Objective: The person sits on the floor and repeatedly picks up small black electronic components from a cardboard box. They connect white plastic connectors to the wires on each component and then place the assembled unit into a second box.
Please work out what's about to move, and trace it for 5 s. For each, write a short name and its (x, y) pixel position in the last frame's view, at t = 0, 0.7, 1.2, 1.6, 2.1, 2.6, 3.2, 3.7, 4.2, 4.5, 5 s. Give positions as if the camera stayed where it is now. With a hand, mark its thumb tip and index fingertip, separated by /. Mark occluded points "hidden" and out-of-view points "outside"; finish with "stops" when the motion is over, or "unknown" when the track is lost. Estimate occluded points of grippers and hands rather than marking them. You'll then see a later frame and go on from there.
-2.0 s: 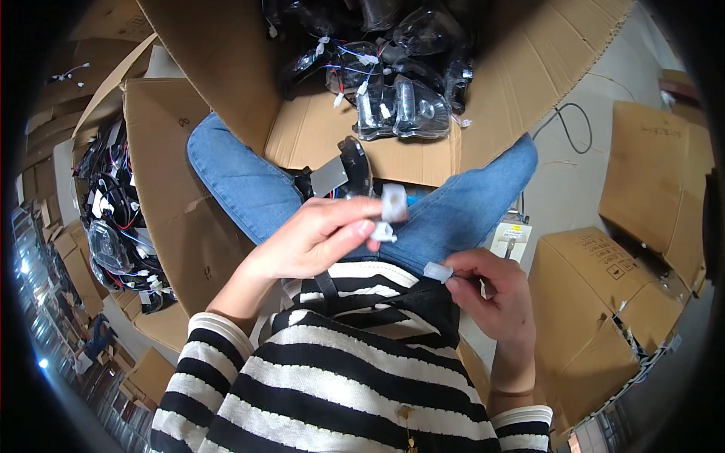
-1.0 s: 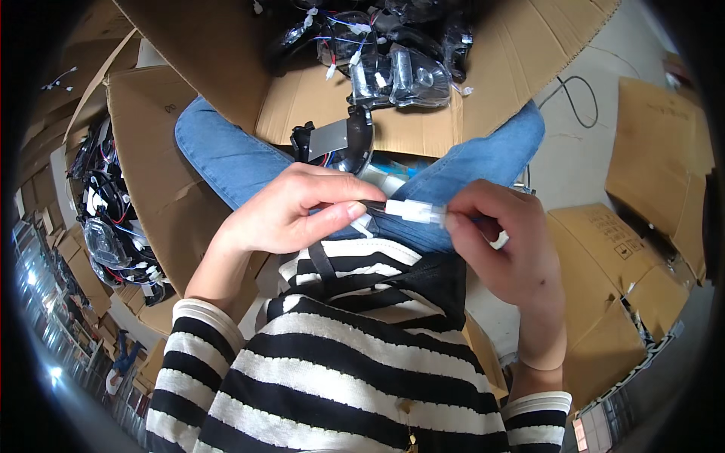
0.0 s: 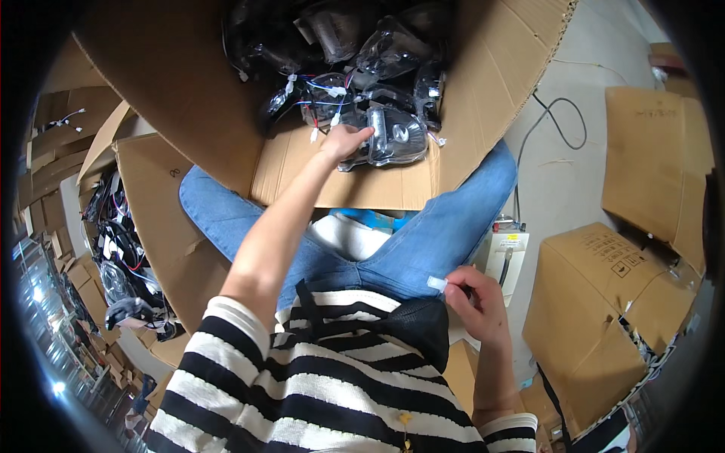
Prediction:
white test plug with cable: (437, 283) (428, 271) (418, 271) (416, 277) (392, 302) (447, 306) (377, 336) (423, 305) (410, 340) (413, 307) outside
black lamp unit with wires: (398, 136) (385, 129) (331, 182) (336, 183) (329, 195) (319, 238) (336, 267) (340, 256) (321, 220) (323, 226) (283, 239)
left hand: (371, 131)/(359, 143) (380, 143)/(355, 118) (327, 216)/(332, 199) (350, 160)/(340, 159) (345, 211)/(355, 208) (342, 305)/(367, 300) (337, 356)/(345, 371) (343, 326)/(359, 330) (337, 291)/(349, 287) (336, 293)/(346, 286) (176, 306)/(177, 279)
right hand: (446, 288)/(447, 289) (437, 276)/(436, 275) (429, 276)/(428, 275) (427, 282)/(428, 282) (406, 307)/(408, 304) (452, 310)/(449, 307) (396, 333)/(397, 335) (434, 312)/(433, 309) (427, 339)/(428, 339) (434, 314)/(434, 314) (479, 425)/(476, 423)

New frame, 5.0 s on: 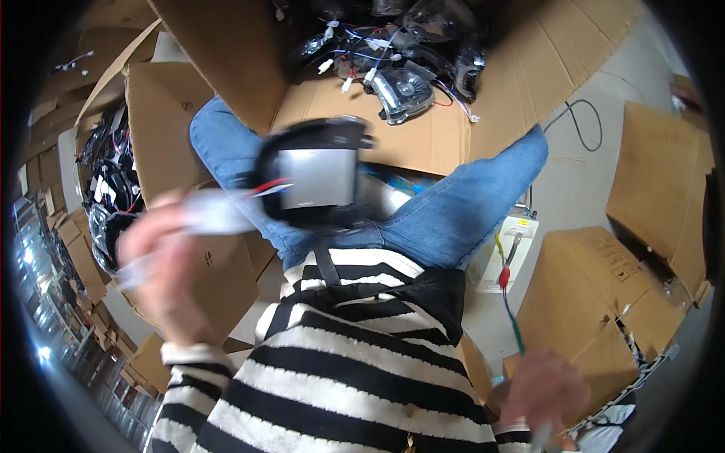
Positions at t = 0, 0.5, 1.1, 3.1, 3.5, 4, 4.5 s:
white test plug with cable: (542, 437) hidden hidden (572, 334) (508, 293) (421, 248) (418, 256)
black lamp unit with wires: (314, 176) (87, 277) (103, 269) stops
black lamp unit with wires: (402, 94) (402, 94) (402, 96) (355, 107) (347, 110) (352, 104) (378, 135)
left hand: (172, 247)/(178, 214) (67, 222)/(57, 211) (387, 91)/(371, 101) (350, 115)/(339, 102) (364, 86)/(352, 83) (350, 94)/(368, 100) (381, 201)/(401, 180)
right hand: (546, 388)/(543, 386) outside (639, 417)/(630, 426) (576, 336)/(551, 330) (513, 290)/(496, 283) (436, 254)/(429, 253) (433, 259)/(431, 258)

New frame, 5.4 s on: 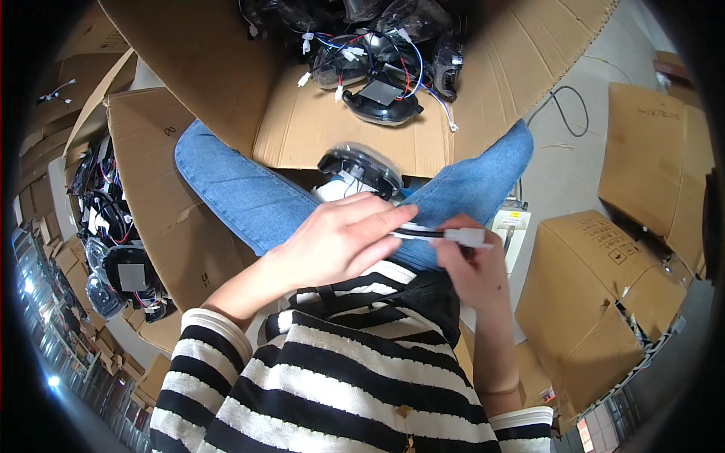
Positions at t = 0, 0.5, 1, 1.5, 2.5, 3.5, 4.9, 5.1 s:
white test plug with cable: (442, 283) (460, 291) (440, 276) (437, 273) (471, 266) (437, 235) (448, 266) (443, 275)
black lamp unit with wires: (360, 174) (356, 184) (352, 181) (343, 183) hidden hidden hidden hidden
black lamp unit with wires: (383, 102) (383, 102) (383, 102) (383, 102) (393, 103) (410, 107) (341, 170) (367, 165)
left hand: (388, 238)/(409, 211) (367, 253)/(384, 241) (364, 267)/(381, 253) (367, 273)/(381, 254) (424, 98)/(399, 78) (420, 125)/(433, 138) (380, 230)/(402, 212) (380, 243)/(400, 230)
right hand: (443, 237)/(443, 239) (475, 287)/(473, 284) (458, 282)/(461, 281) (457, 279)/(459, 275) (480, 270)/(482, 266) (451, 241)/(453, 240) (463, 271)/(464, 274) (461, 275)/(461, 275)

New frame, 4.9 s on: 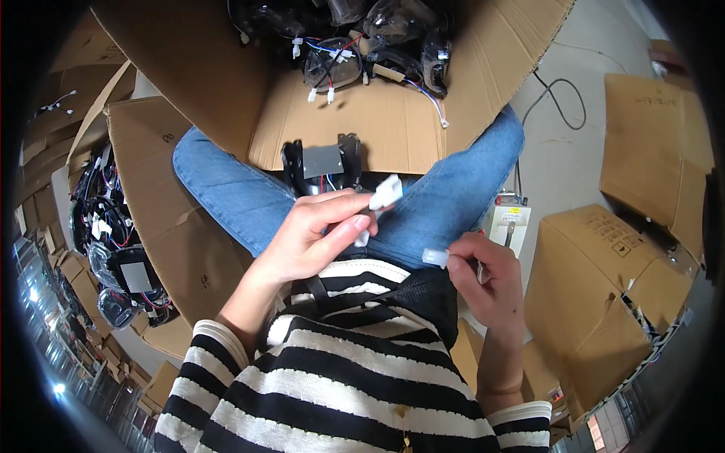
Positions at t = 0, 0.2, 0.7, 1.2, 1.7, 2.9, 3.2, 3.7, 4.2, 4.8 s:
white test plug with cable: (435, 257) (428, 265) (429, 248) (466, 243) (440, 237) (433, 221) (429, 229) (426, 241) (424, 251) (448, 248)
black lamp unit with wires: (323, 165) (349, 160) (355, 169) (133, 211) (67, 241) hidden hidden hidden hidden hidden
pair of black lamp units with wires: hidden hidden hidden hidden hidden (364, 41) (324, 111) (374, 100) (372, 125) (375, 155)
left hand: (362, 222)/(384, 204) (363, 235)/(383, 222) (369, 240)/(389, 229) (46, 316)/(37, 299) (262, 98)/(262, 92) (305, 44)/(308, 52) (300, 87)/(318, 86) (354, 177)/(382, 132) (394, 182)/(413, 172) (392, 228)/(404, 217)
right hand: (450, 262)/(452, 265) (447, 265)/(447, 265) (449, 253)/(452, 255) (476, 247)/(474, 250) (454, 241)/(454, 242) (445, 225)/(445, 226) (443, 232)/(441, 235) (439, 246)/(439, 248) (440, 255)/(440, 255) (463, 256)/(466, 258)

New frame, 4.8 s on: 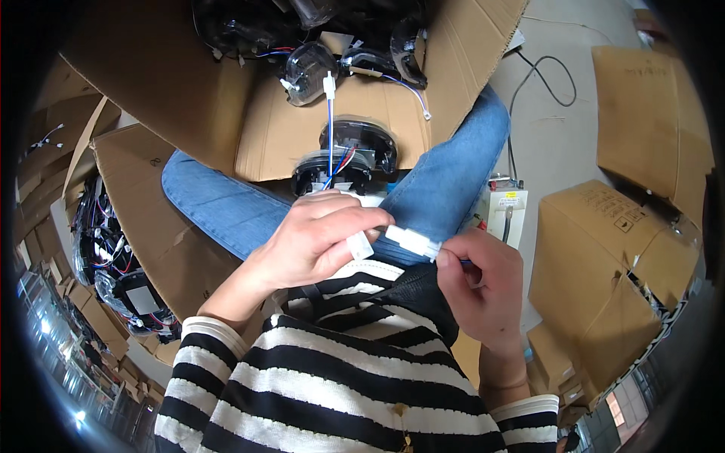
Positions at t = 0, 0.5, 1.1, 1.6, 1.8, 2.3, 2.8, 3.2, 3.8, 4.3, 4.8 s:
white test plug with cable: (428, 249) (465, 252) (396, 273) (402, 257) (465, 260) (332, 263) (380, 273) (437, 282) (413, 284) (405, 293) (332, 256)
pair of black lamp units with wires: (346, 161) (345, 168) (333, 167) (321, 167) (311, 166) (332, 166) (355, 176) (354, 174) (346, 183) (342, 189) (359, 201)
left hand: (370, 234)/(382, 221) (366, 256)/(388, 232) (364, 245)/(380, 214) (373, 247)/(393, 208) (356, 217)/(372, 194) (316, 172)/(353, 163) (369, 269)/(386, 249) (361, 264)/(374, 255) (355, 280)/(364, 276) (366, 294)/(372, 292) (400, 332)/(416, 322)
right hand: (445, 257)/(448, 258) (478, 261)/(479, 262) (408, 280)/(415, 279) (409, 267)/(415, 270) (457, 265)/(458, 266) (347, 255)/(345, 257) (397, 292)/(395, 288) (446, 279)/(438, 274) (431, 283)/(431, 278) (425, 295)/(429, 293) (358, 247)/(357, 246)

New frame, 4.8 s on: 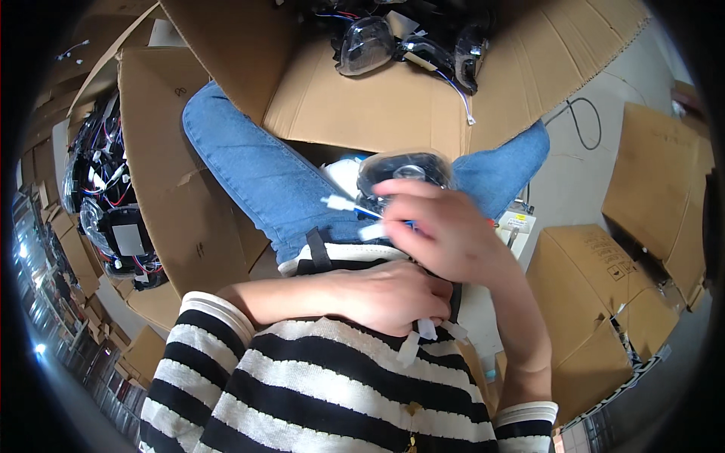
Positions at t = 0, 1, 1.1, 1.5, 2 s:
white test plug with cable: (373, 232) (403, 282) (406, 288) (420, 311) (398, 313)
pair of black lamp units with wires: (404, 183) (384, 168) (383, 166) (374, 180) (371, 182)
left hand: (416, 325)/(434, 318) (399, 274)/(421, 243) (399, 276)/(422, 250) (381, 307)/(390, 291) (382, 323)/(384, 310)
right hand: (403, 230)/(402, 228) (397, 284)/(401, 278) (395, 290)/(398, 282) (435, 310)/(439, 302) (416, 322)/(425, 319)

